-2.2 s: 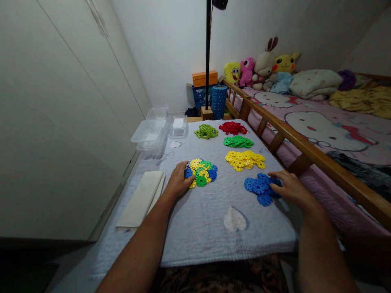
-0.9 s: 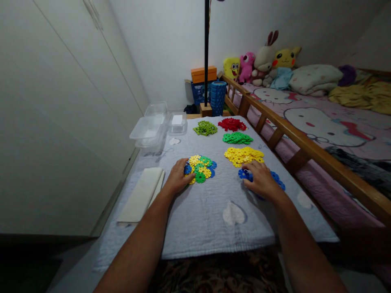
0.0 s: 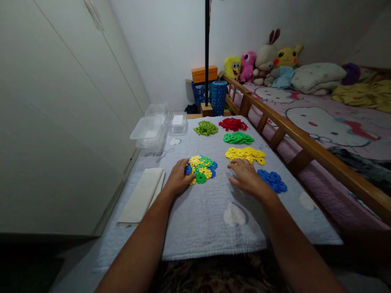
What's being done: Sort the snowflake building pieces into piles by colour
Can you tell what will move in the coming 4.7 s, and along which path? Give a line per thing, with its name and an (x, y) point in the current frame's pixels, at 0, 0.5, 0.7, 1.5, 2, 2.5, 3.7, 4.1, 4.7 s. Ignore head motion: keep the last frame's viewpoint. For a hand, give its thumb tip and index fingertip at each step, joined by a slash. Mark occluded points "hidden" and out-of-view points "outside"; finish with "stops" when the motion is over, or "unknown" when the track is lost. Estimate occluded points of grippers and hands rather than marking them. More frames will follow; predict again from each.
blue snowflake piece: (214, 165) (215, 166) (217, 167) (265, 179) hidden hidden hidden hidden hidden
green snowflake piece: (201, 178) (201, 178) (201, 178) (201, 178) (201, 178) (203, 178) (246, 138) hidden hidden
left hand: (194, 174)/(192, 160) (199, 184)/(193, 159) (199, 188)/(192, 159) (194, 183)/(192, 166) (194, 178)/(192, 165) (194, 177)/(192, 164) (192, 183)/(190, 163) (184, 188)/(190, 166) (184, 180)/(190, 164)
right hand: (232, 176)/(227, 168) (217, 170)/(211, 161) (218, 171)/(213, 161) (263, 184)/(257, 176) (231, 178)/(226, 169) (204, 182)/(202, 175) (244, 136)/(244, 135) unknown

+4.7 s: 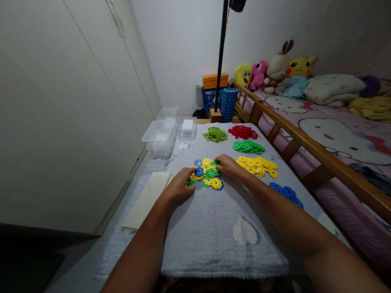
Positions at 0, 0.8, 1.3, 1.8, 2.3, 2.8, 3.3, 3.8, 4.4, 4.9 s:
green snowflake piece: (191, 183) (190, 183) (191, 182) (192, 176) stops
green snowflake piece: (216, 164) (252, 146) hidden hidden hidden hidden hidden hidden hidden hidden
yellow snowflake piece: hidden (216, 168) (216, 168) (216, 168) (248, 159) (266, 163) hidden hidden hidden hidden
yellow snowflake piece: (216, 183) (216, 183) (216, 183) (216, 183) (216, 183) (216, 183) (216, 183) (217, 183) (253, 162) (254, 163)
left hand: (192, 186)/(198, 171) (189, 188)/(191, 182) (190, 185)/(193, 178) (194, 180)/(195, 170) stops
right hand: (218, 167)/(214, 163) (248, 141)/(251, 141) (244, 145)/(245, 143) (218, 170)/(215, 167) (245, 158)/(244, 158) (267, 161)/(265, 161) (224, 172)/(222, 170) (217, 186)/(218, 182) (252, 161)/(251, 159) (252, 161)/(249, 159)

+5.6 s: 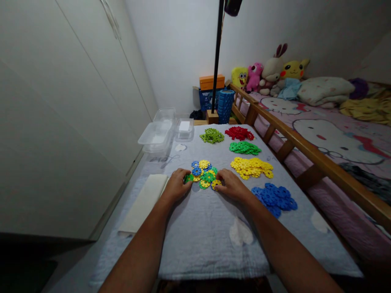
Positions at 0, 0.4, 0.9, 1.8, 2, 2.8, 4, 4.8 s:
yellow snowflake piece: (216, 185) (238, 163) (258, 163) hidden hidden hidden hidden hidden
green snowflake piece: (208, 177) (208, 177) (208, 177) (209, 177) (214, 175) (249, 144) hidden hidden
yellow snowflake piece: (204, 164) (204, 164) (204, 164) (204, 164) (204, 164) (204, 164) (207, 165) (267, 161)
right hand: (216, 186)/(217, 183) (238, 166)/(236, 166) (259, 163)/(256, 161) (210, 183)/(208, 173) (213, 179)/(211, 171) (246, 148)/(246, 145) (212, 166)/(212, 164) (267, 160)/(267, 159)

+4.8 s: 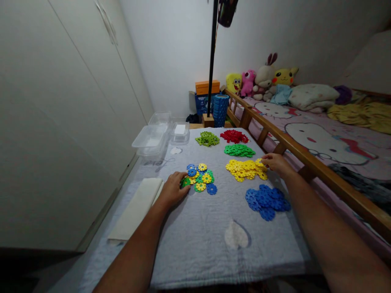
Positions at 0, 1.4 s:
right hand: (261, 162)/(261, 161) (204, 168)/(204, 165)

